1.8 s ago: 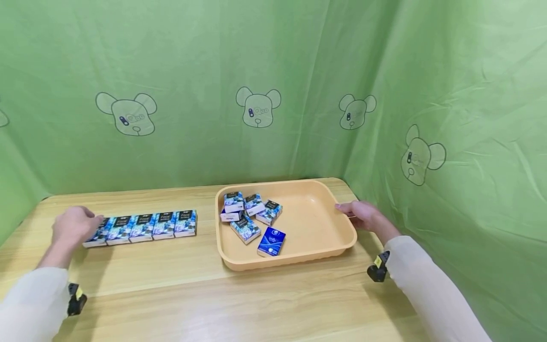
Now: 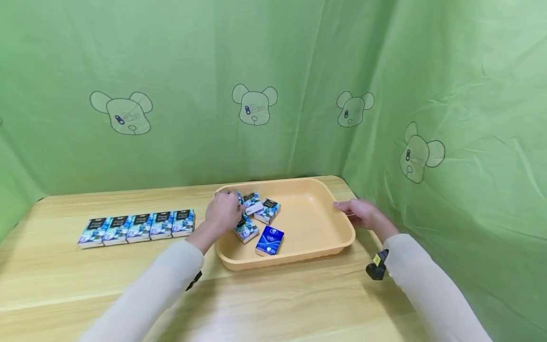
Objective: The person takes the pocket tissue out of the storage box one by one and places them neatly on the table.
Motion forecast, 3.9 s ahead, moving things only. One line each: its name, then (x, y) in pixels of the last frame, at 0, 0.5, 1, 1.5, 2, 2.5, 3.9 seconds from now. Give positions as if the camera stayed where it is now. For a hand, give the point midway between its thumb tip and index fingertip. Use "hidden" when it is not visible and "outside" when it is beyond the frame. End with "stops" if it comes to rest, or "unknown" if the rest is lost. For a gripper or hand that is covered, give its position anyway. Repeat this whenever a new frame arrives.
light blue floral tissue pack: (238, 199) (239, 200) (241, 194) (231, 184) (202, 198) (198, 224) (200, 252)
left hand: (255, 202) (255, 200) (256, 198) (246, 186) (218, 200) (215, 225) (217, 247)

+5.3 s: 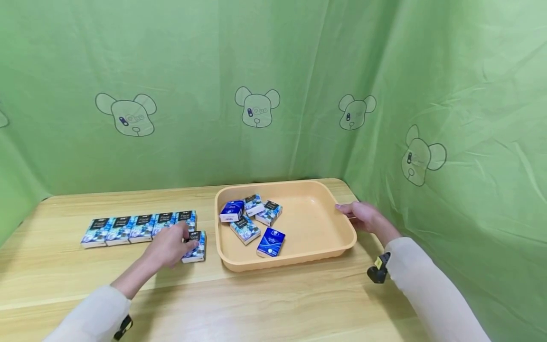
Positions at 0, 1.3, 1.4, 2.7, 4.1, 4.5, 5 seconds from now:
dark blue tissue pack: (272, 242) (272, 242) (272, 242) (279, 241) (277, 233) (254, 209) (211, 203)
left hand: (209, 239) (238, 208) (244, 207) (296, 244) (292, 228) (269, 212) (228, 201)

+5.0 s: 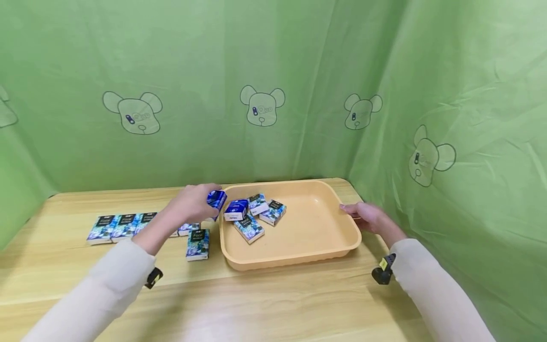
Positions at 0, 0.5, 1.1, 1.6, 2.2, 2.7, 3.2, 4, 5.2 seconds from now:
dark blue tissue pack: (215, 201) (183, 223) (171, 243) (165, 255) (165, 259) (165, 259) (159, 252) (161, 251) (172, 249)
left hand: (233, 199) (205, 219) (193, 235) (189, 247) (188, 241) (190, 245) (181, 244) (170, 236) (186, 251)

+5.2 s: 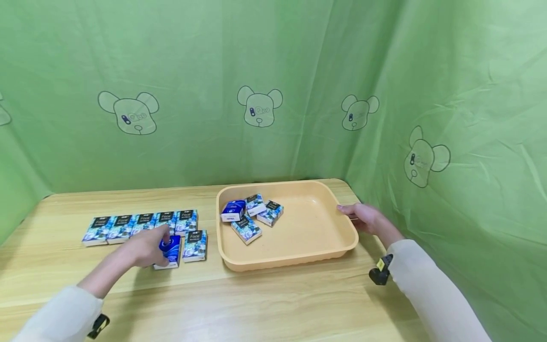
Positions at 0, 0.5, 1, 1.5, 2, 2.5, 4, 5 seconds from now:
left hand: (184, 252) (189, 248) (189, 249) (195, 229) (231, 205) (250, 212) (251, 211) (259, 210)

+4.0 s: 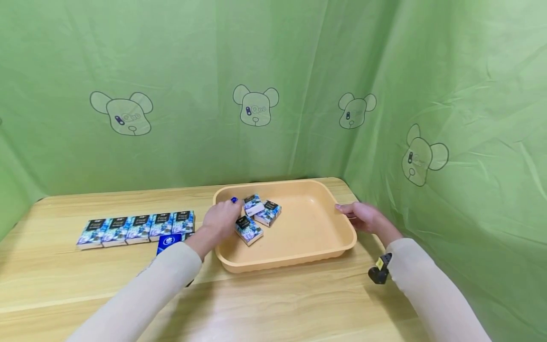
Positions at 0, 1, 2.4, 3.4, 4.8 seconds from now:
dark blue tissue pack: (234, 204) (240, 210) (243, 218) (193, 198) (137, 255)
left hand: (248, 212) (257, 210) (259, 213) (207, 191) (156, 241)

